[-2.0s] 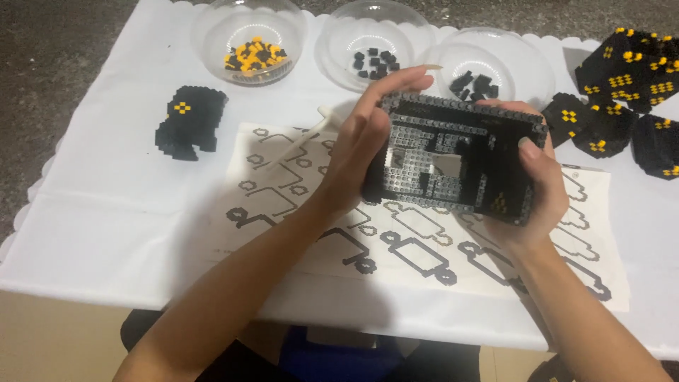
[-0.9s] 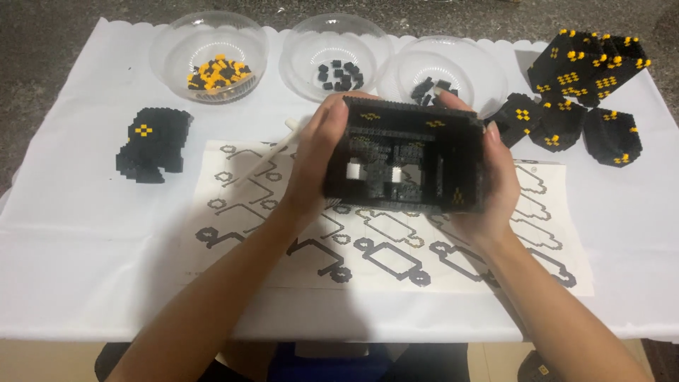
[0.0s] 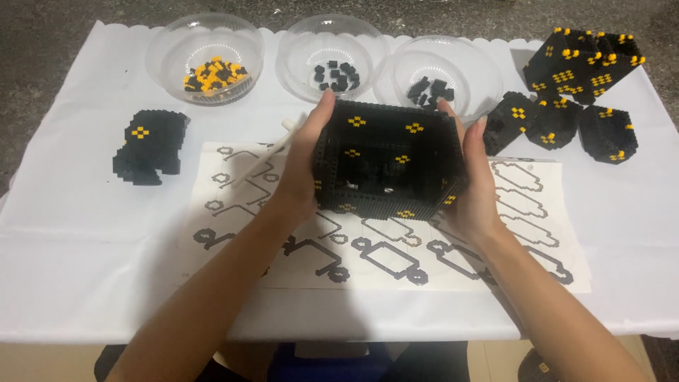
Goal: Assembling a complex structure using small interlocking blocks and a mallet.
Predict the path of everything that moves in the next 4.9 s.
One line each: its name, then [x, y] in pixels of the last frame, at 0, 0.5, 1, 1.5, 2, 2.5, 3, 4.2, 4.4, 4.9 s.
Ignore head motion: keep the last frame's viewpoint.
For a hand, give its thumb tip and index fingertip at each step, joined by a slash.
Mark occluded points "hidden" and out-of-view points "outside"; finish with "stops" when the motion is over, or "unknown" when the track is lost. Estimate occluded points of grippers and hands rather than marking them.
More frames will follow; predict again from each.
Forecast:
left hand: [331, 95]/[364, 126] [332, 100]/[363, 123] [331, 98]/[363, 118] [342, 104]/[358, 122] [352, 108]/[358, 124] [352, 106]/[360, 109] [345, 113]/[358, 112] [311, 92]/[366, 100] stops
right hand: [483, 123]/[435, 98] [487, 121]/[439, 98] [491, 123]/[438, 100] [483, 123]/[437, 99] [466, 127]/[427, 108] [454, 130]/[420, 116] [451, 131]/[423, 118] [474, 122]/[418, 104] [476, 123]/[417, 106] [485, 119]/[422, 106]

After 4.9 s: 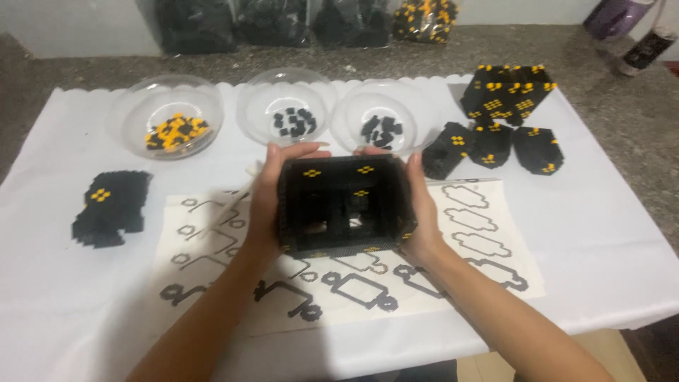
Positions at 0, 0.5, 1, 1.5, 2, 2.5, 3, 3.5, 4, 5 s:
narrow black block piece with a yellow cross: [447, 150] [447, 150] [447, 150] [449, 143] [455, 143] [455, 142] [458, 138] [455, 139] [463, 134] [532, 98]
left hand: [266, 142]/[314, 142] [291, 144]/[324, 153] [299, 141]/[331, 150] [295, 143]/[329, 152] [297, 144]/[328, 154] [299, 141]/[329, 151] [299, 147]/[328, 155] [297, 146]/[328, 157] [294, 148]/[328, 152] [344, 212]/[330, 162]
right hand: [419, 153]/[367, 145] [417, 139]/[374, 148] [440, 155]/[463, 112] [439, 183]/[465, 110] [444, 187]/[462, 103] [449, 179]/[465, 100] [460, 139]/[469, 102] [457, 148]/[467, 99] [471, 131]/[481, 98] [536, 118]/[527, 95]

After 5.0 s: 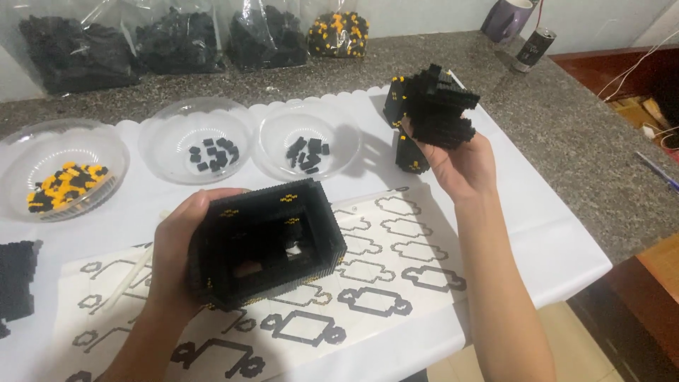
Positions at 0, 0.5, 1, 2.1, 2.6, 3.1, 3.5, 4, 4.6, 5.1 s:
large open black block structure with yellow crosses: [267, 244] [266, 244] [268, 246] [256, 242] [268, 240] [280, 214] [281, 224] [281, 211] [250, 244] [251, 236]
narrow black block piece with a yellow cross: [438, 107] [423, 108] [385, 152] [371, 160] [359, 167] stops
left hand: [265, 254]/[244, 200] [217, 211]/[246, 206] [209, 208]/[246, 205] [172, 194]/[232, 202] [186, 185]/[232, 203] [195, 193]/[237, 174] [189, 241]/[210, 163] [184, 193]/[213, 178] [94, 276]/[130, 156] [152, 215]/[178, 167]
right hand: [444, 125]/[434, 104] [434, 121]/[445, 83] [390, 156]/[388, 120] [370, 143]/[376, 118] [315, 287]/[289, 181] [341, 152]/[308, 161] [372, 191]/[318, 167] [290, 208]/[248, 160] [211, 271]/[174, 177] [336, 296]/[329, 165]

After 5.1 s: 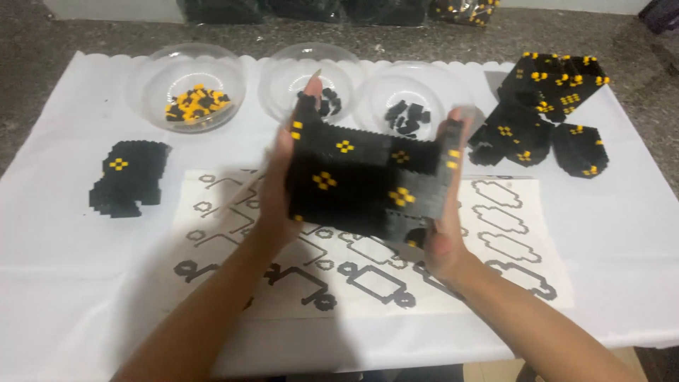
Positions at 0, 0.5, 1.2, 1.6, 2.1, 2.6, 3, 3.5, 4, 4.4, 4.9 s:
large open black block structure with yellow crosses: [368, 178] [359, 176] [368, 169] [372, 162] [375, 162] [375, 165] [373, 163] [378, 165] stops
left hand: [286, 137]/[309, 99] [278, 111]/[318, 97] [291, 97]/[331, 95] [295, 105]/[335, 99] [315, 121]/[303, 95] [323, 165]/[305, 78] [330, 181]/[312, 89] [335, 191]/[317, 102] [341, 193]/[309, 73] stops
right hand: [450, 255]/[466, 124] [385, 281]/[463, 124] [377, 241]/[416, 137] [384, 225]/[409, 144] [386, 221]/[409, 150] [378, 225]/[393, 162] [375, 225]/[378, 204] [402, 238]/[406, 175] [410, 226]/[404, 181] [413, 223]/[408, 161] [414, 223]/[397, 179]

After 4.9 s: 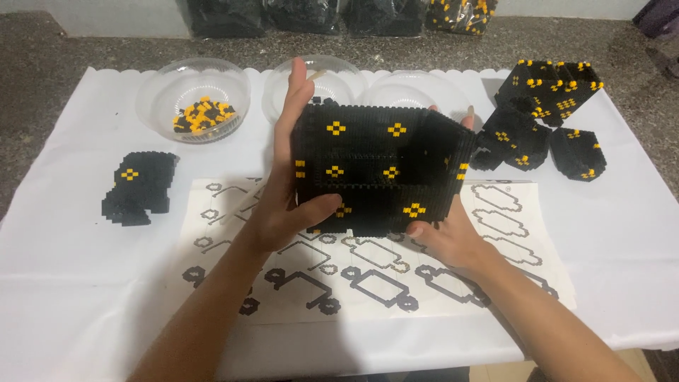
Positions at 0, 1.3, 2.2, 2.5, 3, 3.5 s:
large open black block structure with yellow crosses: [380, 171] [383, 165] [354, 186] stops
left hand: [339, 196]/[309, 86] [352, 210]/[305, 85] [291, 135]/[331, 118] [296, 142]/[331, 123] [299, 133]/[333, 125] [304, 133]/[331, 131]
right hand: [411, 228]/[395, 185] [393, 227]/[432, 143] [368, 241]/[437, 137] [369, 244]/[436, 138] [368, 246]/[437, 135] [367, 250]/[422, 134]

